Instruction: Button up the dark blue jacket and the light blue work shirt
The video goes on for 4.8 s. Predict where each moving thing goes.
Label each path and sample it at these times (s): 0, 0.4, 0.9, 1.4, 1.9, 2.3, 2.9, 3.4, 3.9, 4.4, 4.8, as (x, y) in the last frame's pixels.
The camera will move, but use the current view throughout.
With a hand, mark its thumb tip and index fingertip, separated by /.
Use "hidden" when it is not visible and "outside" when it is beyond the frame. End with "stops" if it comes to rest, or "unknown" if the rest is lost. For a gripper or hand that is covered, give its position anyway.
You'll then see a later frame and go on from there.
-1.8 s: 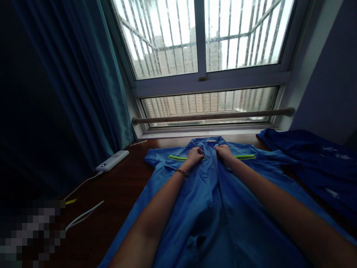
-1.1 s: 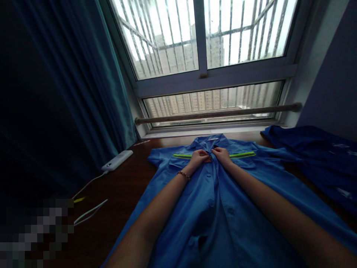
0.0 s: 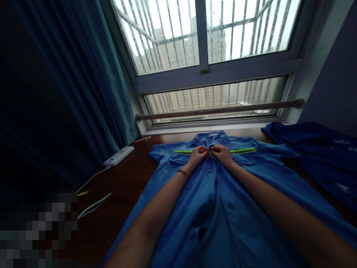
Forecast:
right hand: (211, 151)/(209, 151) (210, 154)/(209, 151) (210, 151)/(211, 149) (210, 150)/(212, 151) (210, 151)/(213, 153) (214, 145)/(213, 147) (212, 166)/(216, 164) (214, 161)/(214, 163) (213, 161)/(209, 160) (212, 165)/(213, 163) (211, 162)/(213, 162)

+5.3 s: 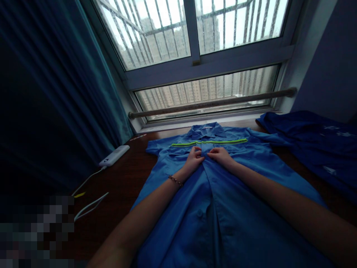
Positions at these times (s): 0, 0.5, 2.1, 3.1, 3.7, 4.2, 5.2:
left hand: (207, 158)/(201, 150) (206, 147)/(205, 142) (214, 166)/(210, 163) (212, 164)/(208, 163) (210, 168)/(207, 160) (211, 169)/(207, 159) (214, 170)/(208, 160)
right hand: (208, 154)/(209, 156) (209, 169)/(212, 165) (217, 158)/(214, 163) (212, 165)/(212, 165) (213, 168)/(211, 165) (210, 164)/(213, 166) (213, 162)/(214, 167)

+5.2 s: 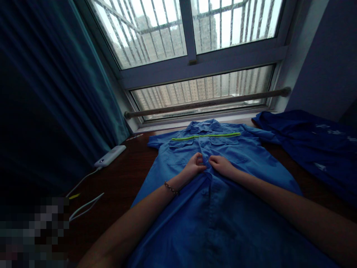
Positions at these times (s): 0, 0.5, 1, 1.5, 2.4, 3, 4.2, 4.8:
light blue work shirt: (210, 171) (209, 167) (211, 159) stops
left hand: (210, 168)/(204, 159) (207, 161)/(202, 155) (206, 147)/(204, 143) (206, 146)/(205, 143) (208, 170)/(206, 167) (217, 166)/(212, 165) (210, 155)/(209, 157) (214, 157)/(211, 162)
right hand: (210, 161)/(210, 166) (211, 161)/(212, 163) (212, 146)/(212, 145) (216, 150)/(215, 154) (215, 165)/(218, 160) (215, 162)/(215, 163) stops

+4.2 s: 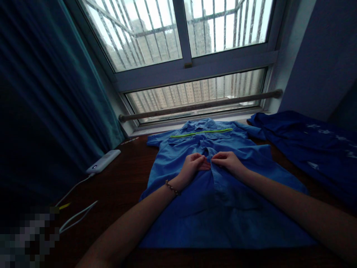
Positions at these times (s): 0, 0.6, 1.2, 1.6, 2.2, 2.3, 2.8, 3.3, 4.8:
left hand: (207, 157)/(207, 160) (211, 160)/(208, 164) (210, 167)/(208, 164) (213, 169)/(210, 167) (210, 162)/(207, 162) (210, 163)/(207, 163) (210, 163)/(208, 163) (209, 160)/(207, 161) (211, 167)/(206, 160)
right hand: (212, 161)/(212, 161) (211, 163)/(211, 163) (209, 171)/(209, 164) (217, 160)/(215, 163) (213, 158)/(210, 158) (213, 157)/(210, 158) (213, 158)/(211, 157) (211, 163)/(209, 161) (212, 159)/(213, 160)

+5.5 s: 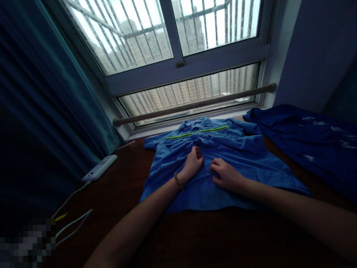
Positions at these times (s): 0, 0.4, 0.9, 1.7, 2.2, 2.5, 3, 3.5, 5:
left hand: (203, 158)/(203, 151) (206, 172)/(206, 171) (216, 180)/(213, 174) (213, 175)/(211, 176) (211, 172)/(208, 170) (211, 171)/(208, 170) (205, 167)/(202, 166) (205, 165)/(201, 165) (205, 167)/(202, 163)
right hand: (215, 174)/(211, 173) (215, 171)/(212, 175) (218, 160)/(217, 161) (214, 165)/(211, 167) (214, 166)/(211, 165) (214, 168)/(210, 167) (212, 177)/(206, 176) (211, 178)/(204, 175) (213, 173)/(211, 176)

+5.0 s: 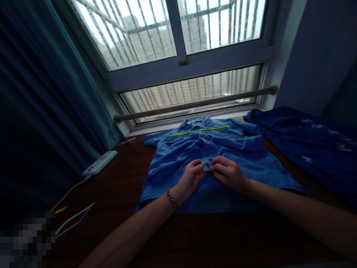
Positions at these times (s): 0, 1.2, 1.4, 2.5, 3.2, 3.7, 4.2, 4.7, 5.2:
light blue work shirt: (207, 154) (207, 155) (208, 154) (208, 155) (207, 159) (206, 163) (207, 173) stops
left hand: (206, 165)/(203, 160) (204, 162)/(202, 170) (210, 172)/(205, 175) (216, 172)/(213, 175) (141, 210)/(149, 194) (109, 231)/(128, 210) (163, 196)/(164, 183) (177, 147)/(170, 143) (178, 149)/(170, 143)
right hand: (213, 170)/(212, 173) (210, 179)/(208, 176) (210, 179)/(208, 178) (215, 176)/(217, 180) unknown

